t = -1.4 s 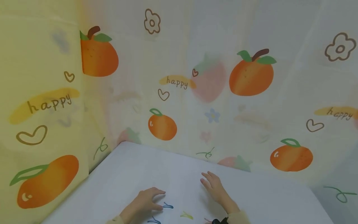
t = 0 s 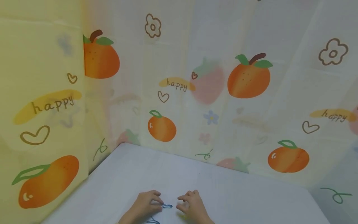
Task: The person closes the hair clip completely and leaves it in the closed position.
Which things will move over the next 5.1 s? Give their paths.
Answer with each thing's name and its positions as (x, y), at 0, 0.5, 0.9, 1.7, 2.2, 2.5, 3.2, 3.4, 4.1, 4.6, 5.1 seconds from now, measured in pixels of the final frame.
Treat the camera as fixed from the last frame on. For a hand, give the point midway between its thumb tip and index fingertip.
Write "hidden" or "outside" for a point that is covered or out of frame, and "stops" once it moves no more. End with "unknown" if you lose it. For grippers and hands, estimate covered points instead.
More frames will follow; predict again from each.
right hand: (174, 201) (168, 206) (168, 205) stops

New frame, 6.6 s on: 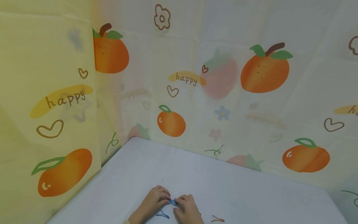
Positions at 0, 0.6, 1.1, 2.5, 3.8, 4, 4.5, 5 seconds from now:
left hand: (167, 199) (168, 199) (168, 200) (186, 202) (188, 205) stops
right hand: (171, 203) (171, 204) (183, 195) (195, 210) (194, 207) stops

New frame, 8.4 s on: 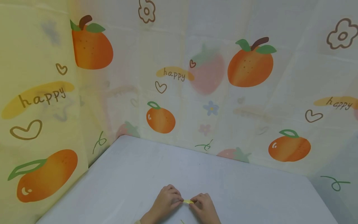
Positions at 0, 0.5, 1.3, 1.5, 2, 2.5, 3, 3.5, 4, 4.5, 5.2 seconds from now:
left hand: (180, 200) (181, 204) (180, 204) (180, 203) (180, 202) (182, 201) (194, 203) (202, 208) stops
right hand: (186, 201) (185, 203) (186, 203) (191, 199) (206, 206) (209, 211) (210, 209) stops

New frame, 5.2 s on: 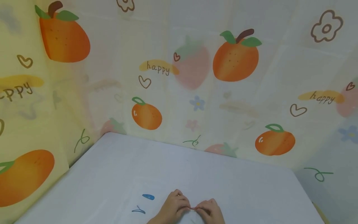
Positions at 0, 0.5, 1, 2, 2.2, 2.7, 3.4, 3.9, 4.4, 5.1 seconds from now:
right hand: (193, 207) (192, 208) (194, 207) (193, 206) (193, 206) (194, 205) (194, 205) (194, 205) (196, 205) (195, 221)

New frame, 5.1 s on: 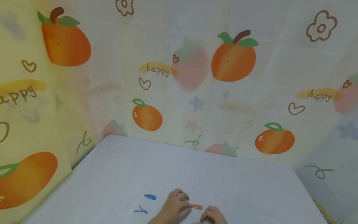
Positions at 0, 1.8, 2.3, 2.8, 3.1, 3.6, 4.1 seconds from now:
left hand: (189, 206) (190, 216) stops

